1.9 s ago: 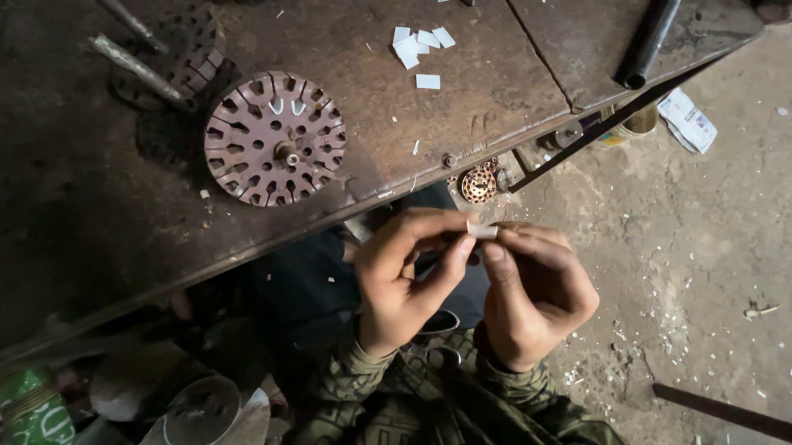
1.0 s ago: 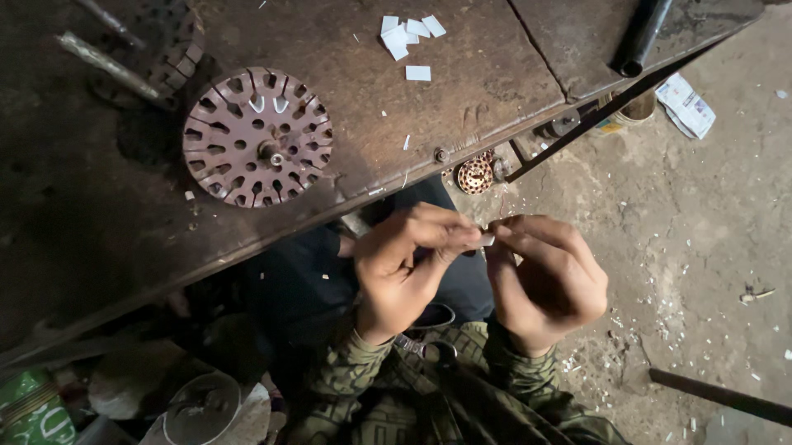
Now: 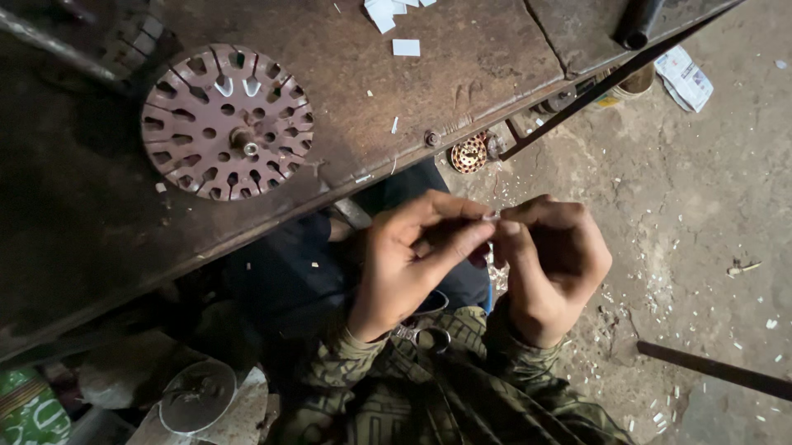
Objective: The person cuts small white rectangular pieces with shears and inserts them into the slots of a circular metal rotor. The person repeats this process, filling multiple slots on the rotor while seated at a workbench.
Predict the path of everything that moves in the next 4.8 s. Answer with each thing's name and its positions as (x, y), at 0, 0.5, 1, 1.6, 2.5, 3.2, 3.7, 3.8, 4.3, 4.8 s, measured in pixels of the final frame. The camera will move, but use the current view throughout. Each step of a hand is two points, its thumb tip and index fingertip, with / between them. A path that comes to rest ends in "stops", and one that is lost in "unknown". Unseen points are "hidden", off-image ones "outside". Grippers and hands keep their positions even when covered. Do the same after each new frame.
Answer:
round slotted metal rotor with shaft: (228, 122) (228, 122) (228, 122) (228, 122) (199, 135) (225, 123) (231, 122) (225, 120) (220, 141) (224, 142)
small white rectangular piece: (493, 220) (481, 221) (491, 231) (457, 228) (179, 100) (221, 97) (248, 96) (232, 101) (226, 118) (229, 124)
left hand: (480, 231)/(479, 208) (462, 222)/(463, 207) (480, 241)/(470, 241) (447, 226)/(430, 228) (167, 142)/(110, 104) (209, 142)/(165, 91) (210, 140)/(165, 92) (208, 140)/(161, 94) (235, 137)/(154, 109) (233, 136)/(163, 117)
right hand: (511, 222)/(522, 216) (487, 233)/(498, 223) (506, 240)/(512, 234) (452, 254)/(469, 216) (181, 102)/(202, 88) (229, 100)/(232, 84) (209, 113)/(246, 60) (221, 125)/(245, 50) (226, 130)/(213, 62) (227, 130)/(225, 72)

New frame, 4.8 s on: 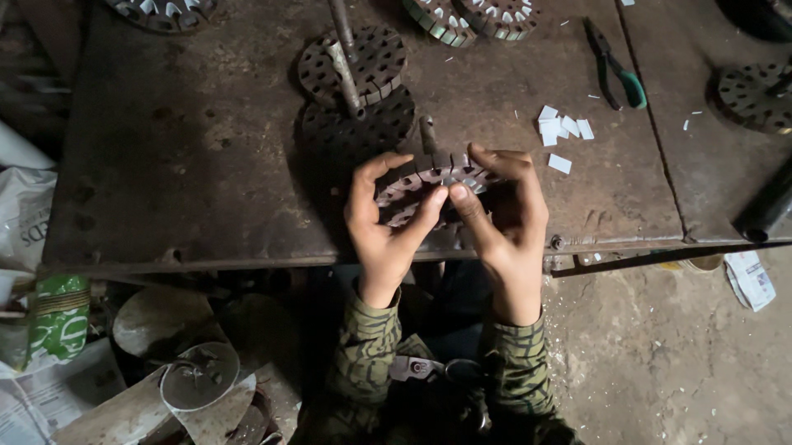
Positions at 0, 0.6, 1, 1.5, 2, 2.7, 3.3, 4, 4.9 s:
round slotted metal rotor with shaft: (433, 194) (441, 248) (444, 289) (451, 271) (463, 168) (456, 165) (460, 176) (462, 159) (441, 152)
small white rectangular piece: (447, 184) hidden hidden hidden (461, 146) (438, 130) (448, 124) stops
small white rectangular piece: (559, 163) (559, 163) (559, 163) (559, 163) (559, 163) (559, 163) hidden hidden (532, 191)
left hand: (441, 192)/(404, 160) (439, 264)/(433, 225) (436, 314)/(447, 271) (447, 282)/(454, 248) (448, 173)/(425, 133) (437, 161)/(409, 121) (405, 170)/(383, 144) (491, 153)/(506, 128) (500, 167)/(517, 127)
right hand: (452, 191)/(475, 153) (458, 257)/(497, 246) (452, 287)/(496, 294) (462, 261)/(504, 256) (489, 161)/(515, 119) (546, 189)/(577, 150) (533, 228)/(531, 202) (533, 237)/(544, 211) (550, 213)/(563, 198)

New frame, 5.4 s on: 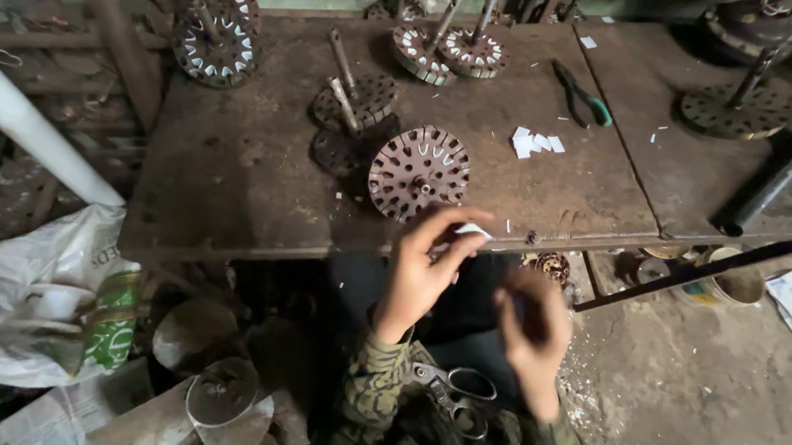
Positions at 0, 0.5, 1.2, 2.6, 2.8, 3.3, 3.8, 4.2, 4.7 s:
small white rectangular piece: (474, 230) (364, 212) (322, 214) (344, 239) (346, 238) (348, 242) (356, 248) (356, 249) (353, 253)
large metal shears: (423, 375) (426, 382) (378, 308) (376, 323) (374, 322) (373, 319) (381, 324) stops
left hand: (478, 235)/(482, 215) (361, 219)/(353, 203) (305, 214)/(302, 199) (335, 236)/(334, 226) (334, 234)/(333, 225) (331, 233)/(329, 228) (336, 240)/(334, 230) (335, 240)/(333, 232) (336, 245)/(333, 239)
right hand: (503, 300)/(515, 284) (504, 424)/(488, 407) (374, 352)/(377, 352) (358, 361)/(370, 350) (350, 360)/(364, 348) (345, 351)/(355, 342) (351, 356)/(368, 350) (360, 355)/(357, 339) (360, 357)/(363, 346)

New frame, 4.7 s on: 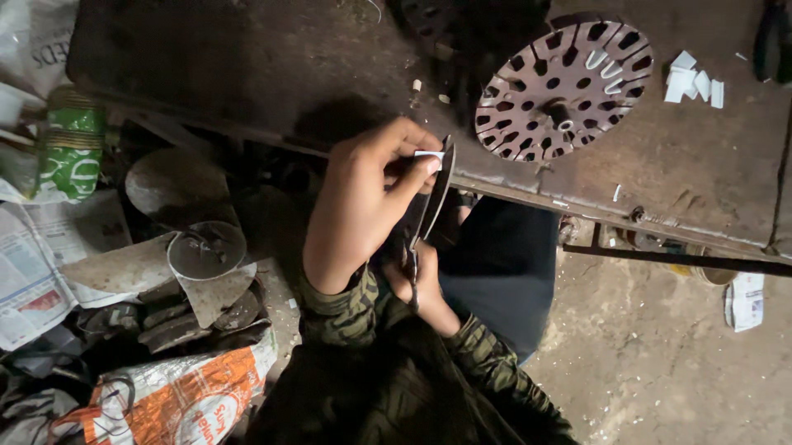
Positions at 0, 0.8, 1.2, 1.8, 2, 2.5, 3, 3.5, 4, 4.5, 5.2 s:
small white rectangular piece: (429, 156) (429, 170) (427, 181) (424, 173) (438, 157) (435, 123) (438, 104) (458, 123) (453, 133) (462, 134) (462, 137)
left hand: (435, 161)/(434, 149) (434, 169)/(434, 163) (436, 186)/(430, 178) (443, 178)/(433, 165) (453, 166)/(450, 132) (450, 127)/(447, 116) (446, 115)/(436, 104) (456, 110)/(459, 97) (447, 125)/(461, 109) (461, 136)/(465, 116) (463, 136)/(464, 119)
right hand: (384, 262)/(391, 252) (387, 260)/(403, 264) (374, 253)/(392, 246) (378, 254)/(400, 255) (379, 257)/(402, 257) (383, 259)/(383, 245) (382, 259)/(381, 245) (382, 257)/(389, 248) (381, 253)/(397, 253) stops

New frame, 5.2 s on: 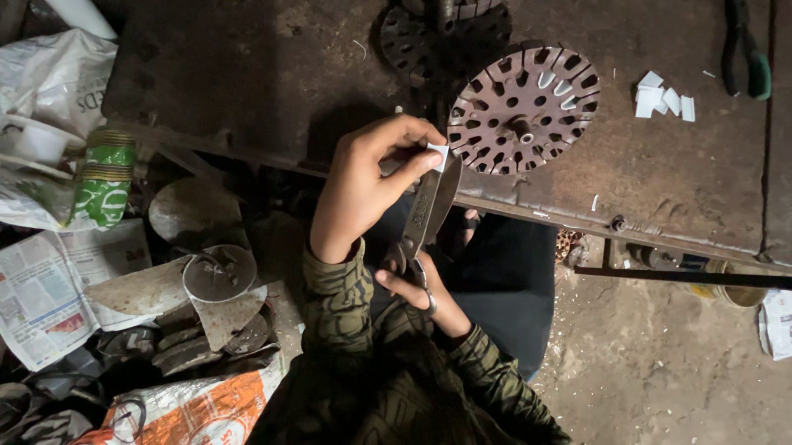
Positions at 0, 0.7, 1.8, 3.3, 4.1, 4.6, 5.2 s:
small white rectangular piece: (437, 156) (435, 156) (435, 165) (430, 182) (427, 184) stops
large metal shears: (411, 245) (413, 247) (409, 250) (408, 258) (405, 261) stops
left hand: (437, 155)/(438, 140) (437, 156)/(437, 141) (433, 162)/(428, 157) (440, 171)/(426, 163) (434, 176)/(421, 174) stops
right hand: (380, 274)/(395, 272) (383, 283)/(396, 279) (390, 289)/(397, 279) (378, 291)/(403, 289) (386, 289)/(396, 291) (374, 291)/(396, 290) (382, 289)/(396, 293)

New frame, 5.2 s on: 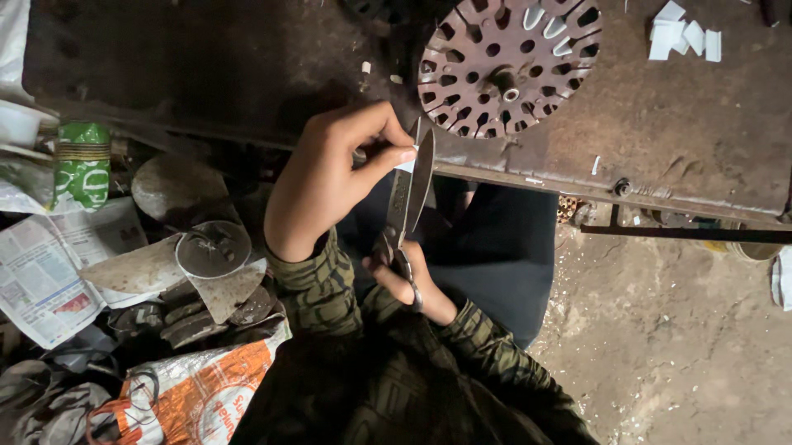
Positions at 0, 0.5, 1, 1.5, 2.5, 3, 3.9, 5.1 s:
small white rectangular piece: (406, 161) (408, 165) (409, 164) (408, 164) (408, 165) (405, 169) (417, 129) (407, 132)
left hand: (412, 150)/(397, 145) (413, 154)/(396, 150) (415, 154)/(402, 149) (417, 153)/(405, 148) (415, 154)/(400, 145) (412, 160)/(402, 153) (407, 134)/(396, 122) (408, 134)/(409, 115)
right hand: (371, 264)/(385, 267) (362, 262)/(389, 265) (360, 264)/(384, 260) (371, 262)/(386, 262) (363, 254)/(385, 265) (363, 256)/(383, 268) (358, 254)/(372, 264) (368, 260)/(380, 268)

